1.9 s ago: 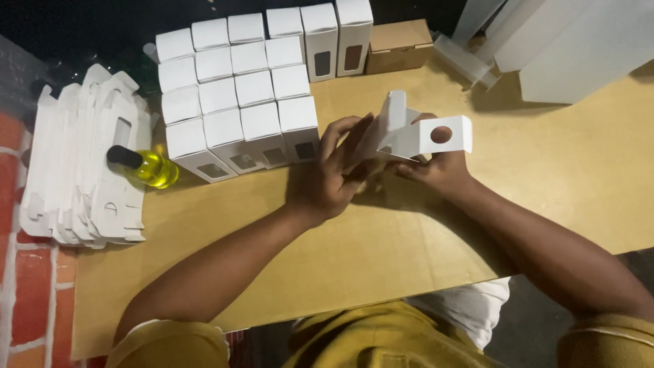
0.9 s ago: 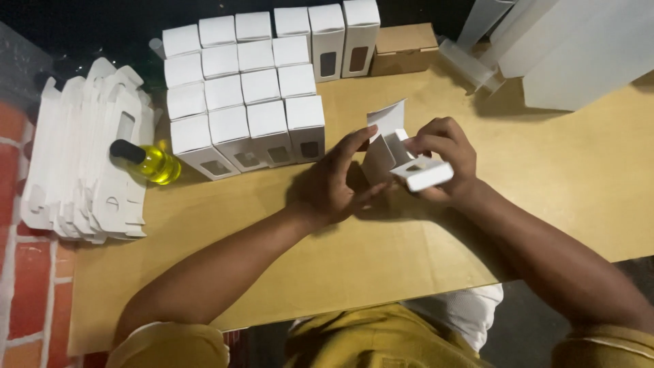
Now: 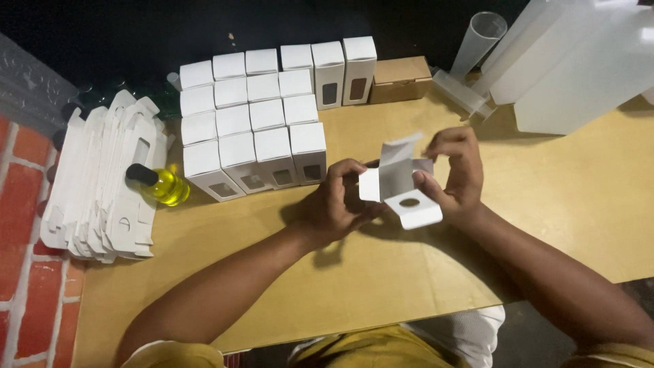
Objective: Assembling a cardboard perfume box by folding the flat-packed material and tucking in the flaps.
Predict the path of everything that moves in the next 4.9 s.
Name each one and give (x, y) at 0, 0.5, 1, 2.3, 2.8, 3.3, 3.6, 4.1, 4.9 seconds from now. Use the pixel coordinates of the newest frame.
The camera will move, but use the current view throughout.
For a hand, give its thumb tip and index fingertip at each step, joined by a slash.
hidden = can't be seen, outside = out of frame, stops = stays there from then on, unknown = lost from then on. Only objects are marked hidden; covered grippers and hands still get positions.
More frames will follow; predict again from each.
white cardboard perfume box: (394, 186) (395, 199) (395, 195) (383, 186) (381, 188) (377, 187) (378, 182) (383, 184) (374, 176)
left hand: (388, 213)/(363, 172) (382, 210)/(364, 173) (384, 211)/(367, 177) (374, 206)/(358, 157) (378, 206)/(365, 160) (377, 199)/(368, 162) (376, 198)/(367, 158) (375, 208)/(366, 161) (379, 205)/(363, 158)
right hand: (419, 173)/(427, 152) (421, 205)/(401, 179) (417, 201)/(410, 189) (400, 189)/(387, 166) (393, 195)/(384, 166) (397, 186)/(364, 163) (392, 155)/(381, 142) (411, 146)/(403, 144) (390, 171)/(374, 168)

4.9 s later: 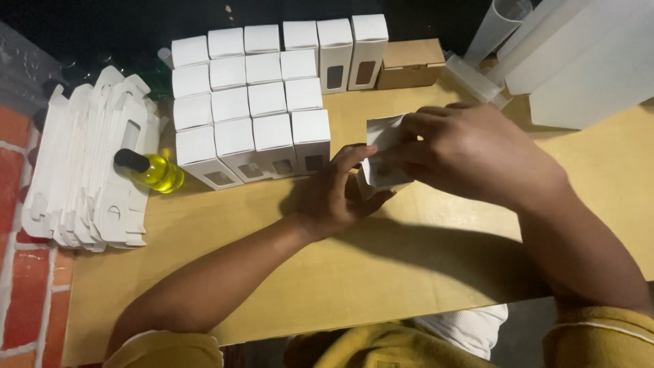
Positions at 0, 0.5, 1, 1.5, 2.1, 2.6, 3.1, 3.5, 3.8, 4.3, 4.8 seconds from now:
left hand: (385, 198)/(371, 148) (385, 194)/(368, 147) (384, 192)/(353, 144) (382, 195)/(368, 145) (387, 197)/(377, 150) (388, 193)/(379, 163) (380, 193)/(374, 160) (382, 194)/(357, 157) (380, 192)/(363, 159) (382, 190)/(375, 172) (382, 201)/(370, 152)
right hand: (400, 164)/(383, 160) (408, 209)/(388, 182) (430, 177)/(422, 161) (436, 145)/(413, 130) (418, 177)/(393, 169) (411, 134)/(394, 110) (413, 173)/(391, 141) (399, 171)/(394, 150) (404, 178)/(393, 159) (401, 180)/(392, 160) (411, 176)/(392, 149)

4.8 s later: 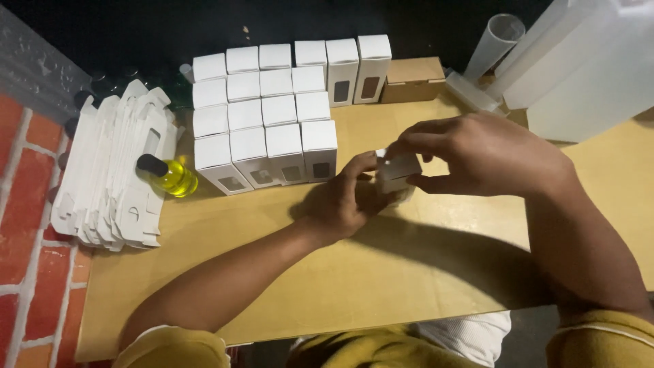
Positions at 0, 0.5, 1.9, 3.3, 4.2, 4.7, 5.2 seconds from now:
white cardboard perfume box: (395, 174) (398, 158) (227, 191) (247, 185) (230, 188) stops
left hand: (386, 207)/(374, 160) (393, 190)/(377, 149) (395, 292)/(402, 282) (253, 200)/(234, 167) (150, 191)/(126, 186) (140, 185)/(127, 184) (130, 179)/(126, 187)
right hand: (413, 182)/(394, 156) (431, 169)/(408, 156) (235, 207)/(224, 195) (372, 165)/(371, 148) (365, 168)/(362, 155) (361, 176)/(357, 165) (360, 178)/(355, 169)

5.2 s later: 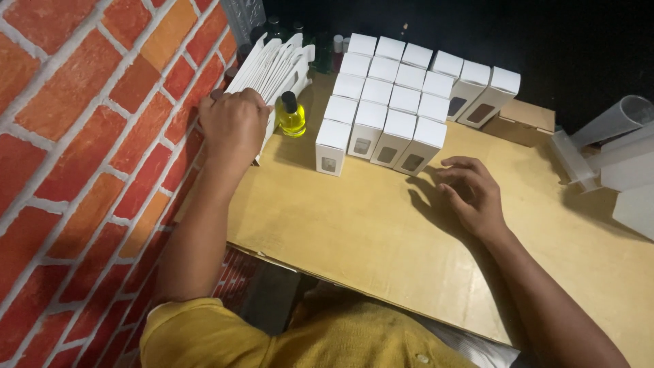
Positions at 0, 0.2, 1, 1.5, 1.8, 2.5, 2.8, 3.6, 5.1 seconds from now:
white cardboard perfume box: hidden (252, 72) (515, 177) (516, 178) (516, 181) (522, 193) (499, 198) (500, 197) (491, 195)
left hand: (263, 107)/(259, 111) (258, 104)/(252, 105) (461, 183)/(450, 183) (471, 182)/(462, 188) (469, 190)/(479, 167) (479, 213)/(479, 166) (485, 220)/(496, 180) (466, 196)/(486, 180) (469, 221)/(480, 167)
right hand: (439, 184)/(438, 174) (439, 185)/(437, 175) (506, 200)/(497, 195) (509, 195)/(501, 190) (500, 207)/(496, 190) (511, 202)/(508, 180) (482, 215)/(499, 191) (487, 221)/(506, 185) (485, 217)/(526, 188)

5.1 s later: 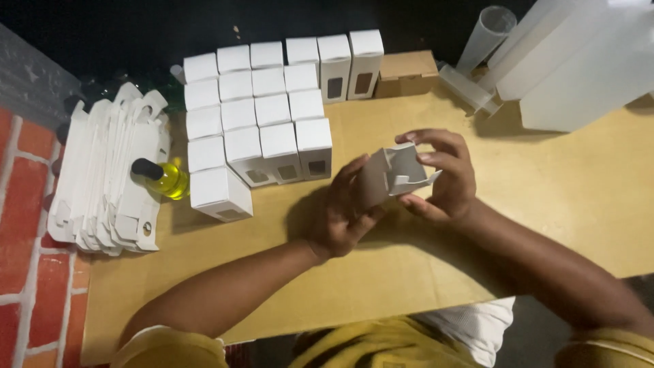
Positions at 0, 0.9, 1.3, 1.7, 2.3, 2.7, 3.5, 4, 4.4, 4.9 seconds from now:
white cardboard perfume box: (394, 176) (382, 188) (379, 190) (381, 188) (388, 184) (381, 181) (390, 184) (393, 188) (386, 198) (384, 204)
left hand: (388, 209)/(372, 151) (387, 213)/(369, 168) (381, 213)/(360, 164) (387, 216)/(351, 171) (381, 216)/(376, 178) (384, 210)/(351, 161) (389, 223)/(375, 180) (392, 225)/(381, 178) (386, 233)/(374, 199) (388, 241)/(371, 206)
right hand: (400, 200)/(420, 156) (394, 206)/(402, 168) (392, 204)/(416, 168) (398, 207)/(395, 178) (392, 208)/(420, 166) (390, 206)/(404, 176) (402, 214)/(392, 145) (392, 212)/(398, 194) (391, 225)/(393, 215) (389, 224)/(391, 225)

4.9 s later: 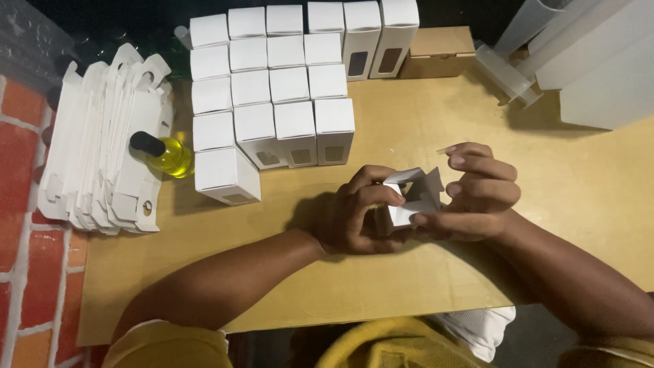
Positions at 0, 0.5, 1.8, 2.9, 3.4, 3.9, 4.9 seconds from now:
white cardboard perfume box: (410, 201) (419, 198) (404, 200) (405, 184) stops
left hand: (410, 241)/(396, 203) (406, 221)/(380, 139) (410, 240)/(394, 159) (395, 203)/(401, 188) (395, 203)/(393, 176) (404, 203)/(404, 185) (408, 207)/(404, 189)
right hand: (415, 224)/(417, 226) (453, 214)/(463, 159) (410, 236)/(418, 228) (414, 205)/(416, 209) (416, 213)/(416, 212) (429, 203)/(435, 194) (410, 210)/(411, 193)

